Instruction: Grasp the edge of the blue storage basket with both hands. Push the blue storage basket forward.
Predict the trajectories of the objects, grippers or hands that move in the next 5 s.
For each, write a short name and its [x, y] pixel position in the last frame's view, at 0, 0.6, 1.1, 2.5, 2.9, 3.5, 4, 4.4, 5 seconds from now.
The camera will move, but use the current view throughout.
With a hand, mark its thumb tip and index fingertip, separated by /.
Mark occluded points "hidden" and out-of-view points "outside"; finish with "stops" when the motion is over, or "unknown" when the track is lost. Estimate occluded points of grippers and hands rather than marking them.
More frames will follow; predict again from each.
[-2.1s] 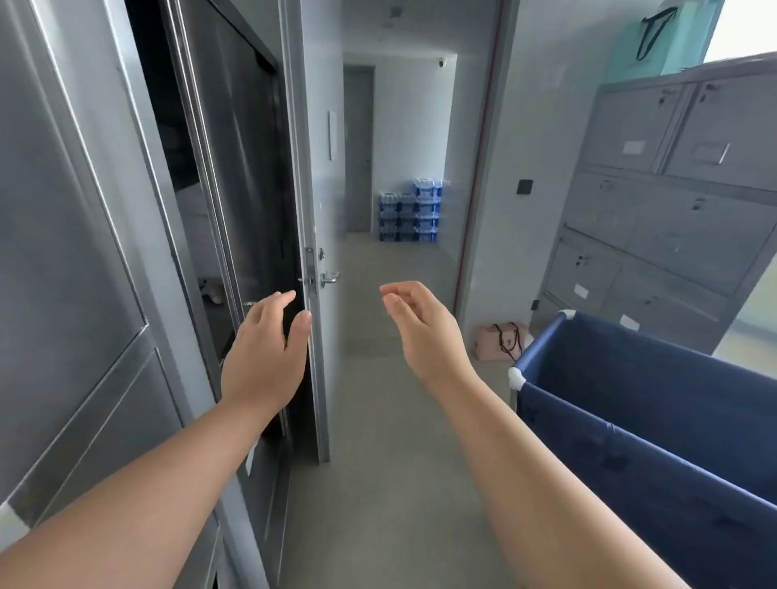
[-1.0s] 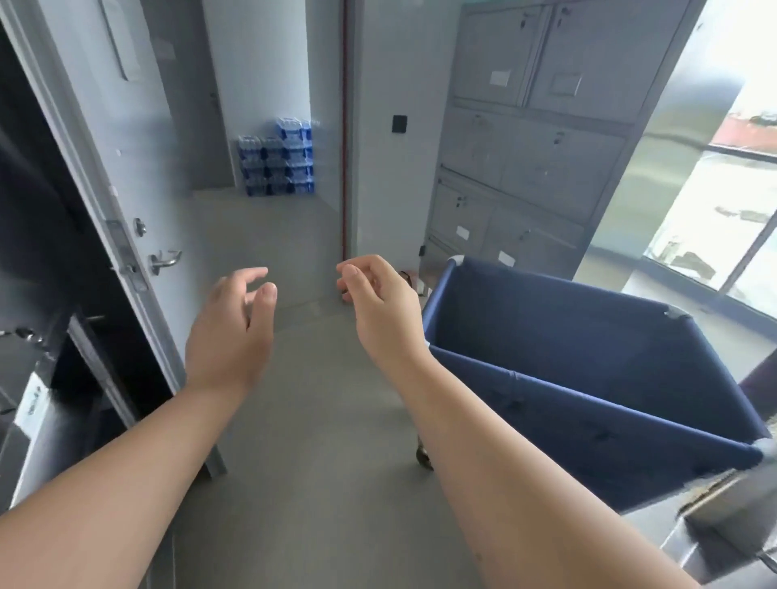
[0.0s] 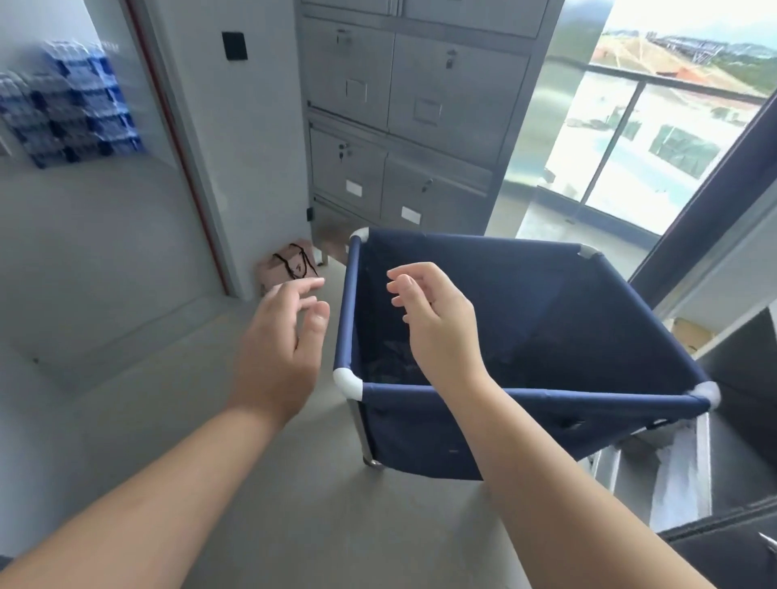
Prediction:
left hand: [316, 305]/[322, 285] [371, 293]/[378, 286] [376, 324]/[383, 319] [354, 398]/[364, 376] [349, 401]/[357, 388] [303, 399]/[323, 385] [275, 408]/[290, 396] [269, 424]/[280, 415] [307, 442]/[292, 447]
right hand: [405, 279]/[390, 277] [406, 279]/[403, 275] [391, 313]/[397, 306] [378, 385]/[379, 385] [358, 394]/[365, 390] [317, 414]/[333, 406] [281, 403]/[298, 405] [273, 427]/[291, 426] [284, 410]/[293, 417]

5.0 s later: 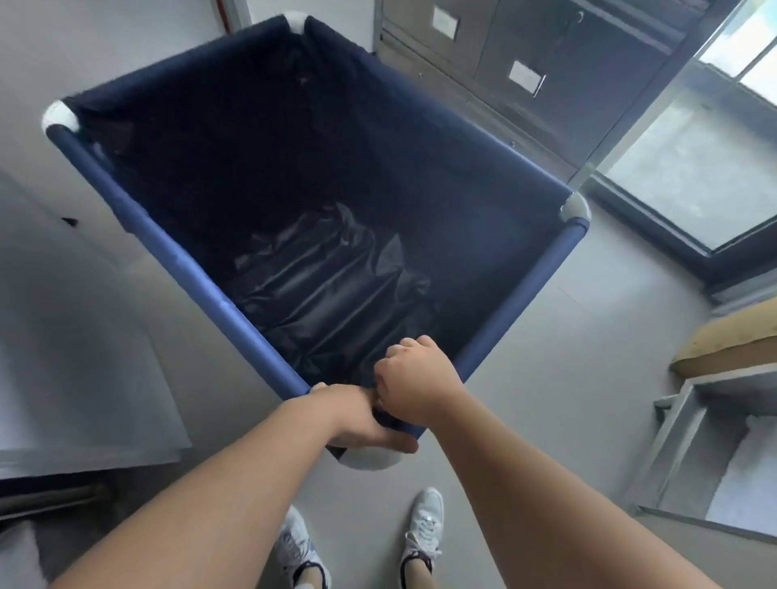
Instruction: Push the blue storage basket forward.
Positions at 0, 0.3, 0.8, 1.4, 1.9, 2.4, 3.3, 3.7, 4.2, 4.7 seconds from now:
left hand: [420, 443]/[390, 430] [405, 430]/[387, 421] [317, 414]/[298, 395] [342, 373]/[309, 379] [341, 382]/[291, 407] [366, 344]/[318, 369] [375, 240]/[337, 273] [402, 217]/[368, 250] [395, 188]/[367, 220] [338, 158]/[311, 189]
right hand: [378, 377]/[387, 385] [393, 374]/[411, 387] [330, 383]/[330, 365] [374, 350]/[383, 325] [401, 343]/[414, 323] [417, 306]/[414, 282] [412, 210]/[403, 196] [432, 183]/[421, 175] [423, 155]/[409, 149] [370, 130]/[364, 125]

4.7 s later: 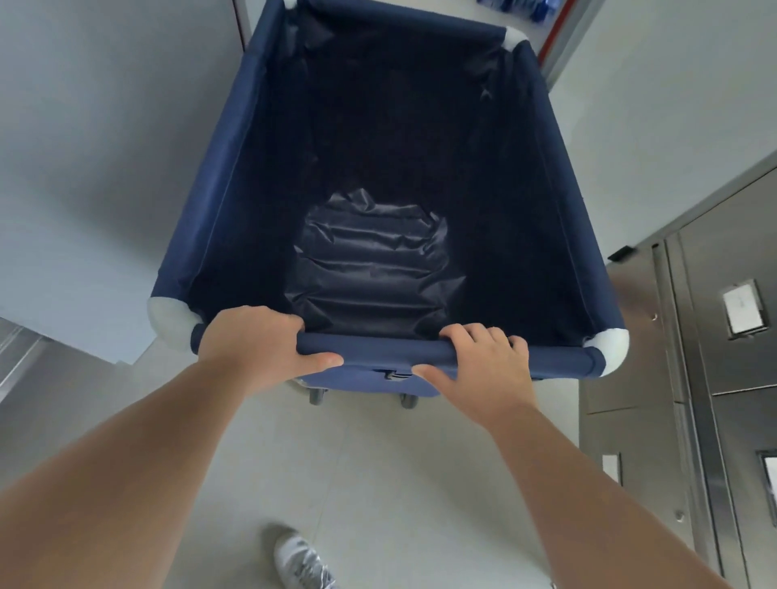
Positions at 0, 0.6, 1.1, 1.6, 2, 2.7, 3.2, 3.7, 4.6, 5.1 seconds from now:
left hand: [337, 354]/[293, 343] [328, 236]/[297, 229] [324, 161]/[295, 165] [317, 96]/[297, 102] [323, 56]/[301, 59] outside outside outside outside outside
right hand: [417, 363]/[443, 339] [397, 248]/[425, 246] [385, 175]/[413, 181] [367, 107]/[396, 122] [369, 69]/[397, 84] [373, 9]/[396, 20] outside outside outside outside

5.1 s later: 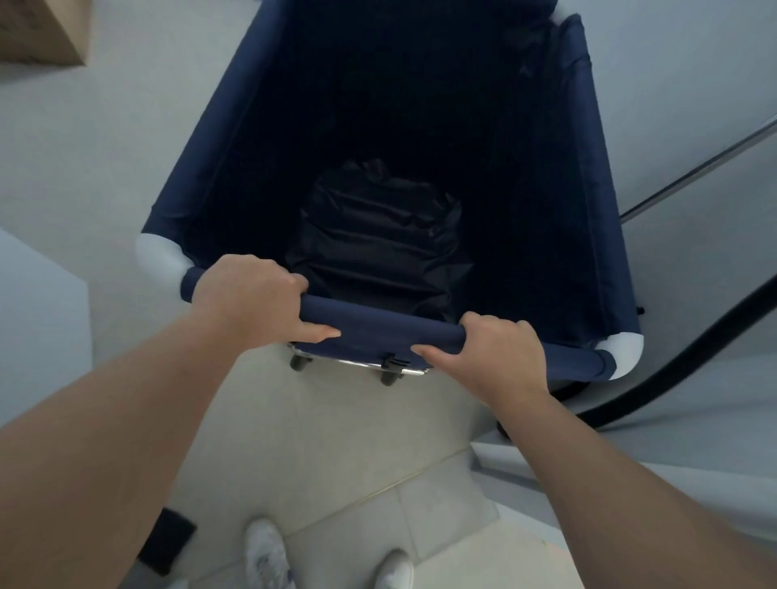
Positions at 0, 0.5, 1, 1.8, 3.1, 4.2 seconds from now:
left hand: [340, 327]/[289, 303] [375, 233]/[327, 220] [420, 133]/[378, 129] [482, 56]/[441, 64] [570, 58]/[530, 65] [566, 34]/[530, 41]
right hand: [418, 346]/[471, 350] [443, 250]/[490, 257] [476, 151]/[509, 159] [519, 74]/[545, 77] [595, 66]/[608, 71] [585, 16]/[590, 33]

